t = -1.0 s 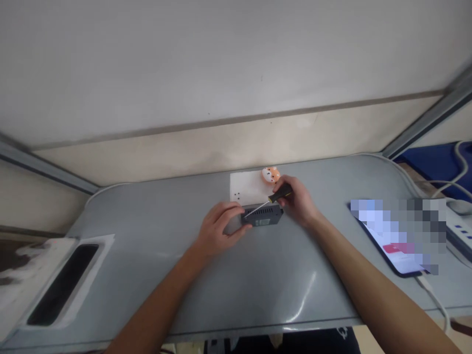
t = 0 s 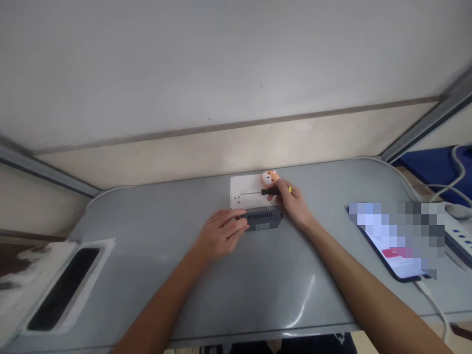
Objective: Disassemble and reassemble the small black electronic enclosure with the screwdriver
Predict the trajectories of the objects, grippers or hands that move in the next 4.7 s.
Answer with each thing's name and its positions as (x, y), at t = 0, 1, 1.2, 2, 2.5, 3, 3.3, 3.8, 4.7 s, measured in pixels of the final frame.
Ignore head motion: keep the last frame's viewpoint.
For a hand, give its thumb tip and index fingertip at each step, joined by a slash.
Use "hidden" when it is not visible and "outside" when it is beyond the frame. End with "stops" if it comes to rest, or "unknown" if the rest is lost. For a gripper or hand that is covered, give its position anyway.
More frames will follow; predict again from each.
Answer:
black and yellow screwdriver: (268, 192) (294, 195) (295, 196) (295, 197) (295, 197) (295, 196) (296, 197) (285, 187) (269, 194)
small black electronic enclosure: (259, 219) (258, 218) (259, 218) (258, 218) (258, 219) (257, 219) (257, 219) (255, 220) (264, 228)
left hand: (244, 226)/(248, 226) (257, 223)/(265, 218) (258, 222)/(267, 219) (260, 222)/(268, 218) (258, 223)/(267, 220) (257, 222)/(267, 221) (257, 222)/(267, 220) (247, 228)/(259, 218) (252, 223)/(249, 219)
right hand: (277, 179)/(269, 191) (303, 175)/(299, 188) (303, 175)/(299, 188) (302, 178)/(299, 189) (302, 177)/(300, 188) (302, 177)/(299, 187) (304, 176)/(300, 188) (297, 175)/(289, 185) (279, 183)/(271, 192)

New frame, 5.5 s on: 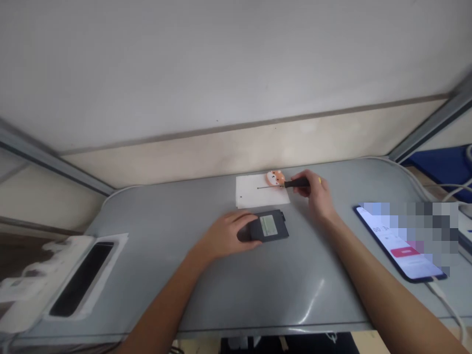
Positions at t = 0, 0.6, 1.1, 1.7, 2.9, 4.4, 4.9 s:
black and yellow screwdriver: (289, 184) (291, 194) (280, 202) (280, 201) (266, 193) (296, 196) (295, 197)
left hand: (258, 243)/(259, 219) (246, 215)/(253, 223) (247, 225)/(253, 214) (252, 229)/(250, 223) (254, 231)/(251, 224) (256, 224)/(265, 218) (255, 224)/(264, 217)
right hand: (305, 171)/(293, 182) (305, 173)/(298, 187) (290, 183)/(284, 196) (288, 185)/(284, 196) (273, 185)/(264, 193) (306, 178)/(300, 188) (305, 179)/(299, 189)

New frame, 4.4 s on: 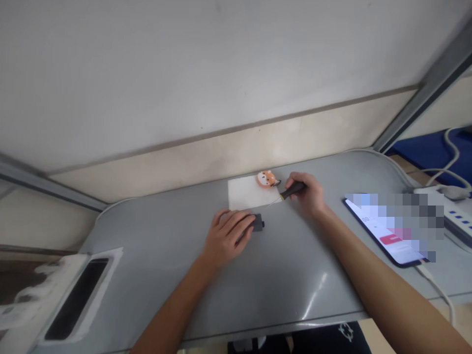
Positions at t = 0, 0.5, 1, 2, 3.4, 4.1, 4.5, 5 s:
black and yellow screwdriver: (285, 195) (285, 196) (289, 193) (302, 197) (277, 224) (309, 221) (307, 229) (306, 233)
small black electronic enclosure: (252, 222) (253, 223) (253, 223) (260, 218) (251, 228) (262, 228) stops
left hand: (249, 226)/(256, 219) (247, 226)/(256, 219) (248, 228)/(259, 218) (248, 224)/(250, 211) (253, 241)/(258, 214) (244, 238)/(256, 212) (244, 231)/(256, 216) (234, 221)/(248, 218)
right hand: (293, 176)/(288, 187) (293, 177)/(288, 188) (297, 176)/(293, 185) (308, 177)/(303, 191) (270, 224)/(275, 236) (316, 205)/(310, 220) (313, 215)/(308, 230) (313, 218)/(307, 235)

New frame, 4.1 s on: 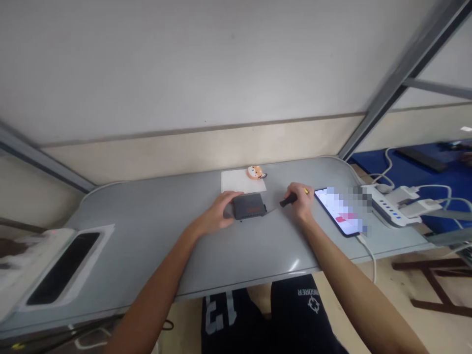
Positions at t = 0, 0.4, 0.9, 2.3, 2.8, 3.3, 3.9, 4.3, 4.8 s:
black and yellow screwdriver: (285, 202) (283, 206) (283, 208) (281, 208) (274, 211) (285, 206) (279, 207) (282, 195) (281, 196)
tiny black screw: (241, 221) (241, 221) (241, 221) (241, 221) (241, 221) (262, 218) hidden hidden hidden
left hand: (232, 218)/(244, 196) (233, 212)/(245, 199) (225, 203)/(237, 200) (227, 203)/(239, 195) (230, 205)/(242, 197) (231, 206)/(241, 202) (252, 219)/(252, 218) (232, 191)/(233, 194) (241, 192)/(244, 193)
right hand: (291, 189)/(286, 201) (288, 195)/(284, 207) (288, 197)/(283, 209) (287, 198)/(284, 212) (281, 199)/(276, 212) (290, 195)/(285, 208) (286, 195)/(279, 207) (294, 182)/(286, 192) (292, 181)/(284, 189)

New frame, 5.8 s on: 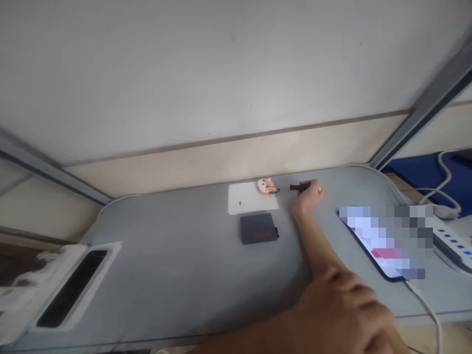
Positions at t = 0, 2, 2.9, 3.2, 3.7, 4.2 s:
black and yellow screwdriver: (296, 188) (293, 190) (269, 210) (279, 205) (276, 205) (275, 200)
small black electronic enclosure: (258, 229) (258, 229) (238, 239) (240, 238) (255, 247) (253, 247)
tiny black screw: hidden hidden (269, 222) (269, 222) (260, 222) hidden
right hand: (312, 181)/(302, 184) (309, 183)/(300, 186) (272, 196)/(271, 207) (282, 191)/(282, 203) (280, 189)/(279, 201) (285, 181)/(278, 194)

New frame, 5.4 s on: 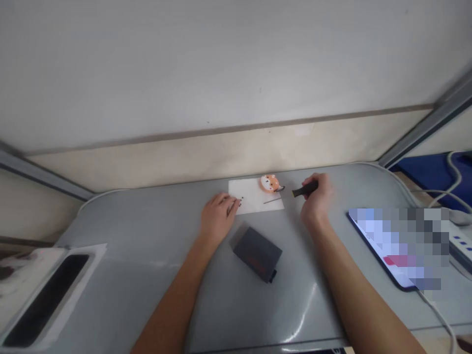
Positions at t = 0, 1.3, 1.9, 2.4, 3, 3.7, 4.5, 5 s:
black and yellow screwdriver: (298, 192) (304, 209) (286, 214) (300, 209) (305, 207) (271, 210) (260, 202) (263, 201)
small black electronic enclosure: (257, 254) (267, 234) stops
dark enclosure cover with orange lettering: hidden (274, 231) (285, 234) (300, 233) (312, 232) (323, 229) stops
left hand: (237, 203)/(239, 205) (270, 256)/(271, 221) (263, 254)/(271, 223) (265, 251)/(269, 217) (266, 246)/(273, 221) (239, 223)/(249, 224) (244, 224)/(251, 227) (244, 224)/(250, 228)
right hand: (315, 178)/(308, 185) (309, 189)/(307, 206) (285, 198)/(289, 213) (299, 192)/(304, 206) (300, 191)/(307, 204) (275, 196)/(273, 208) (271, 181)/(259, 184) (274, 178)/(265, 190)

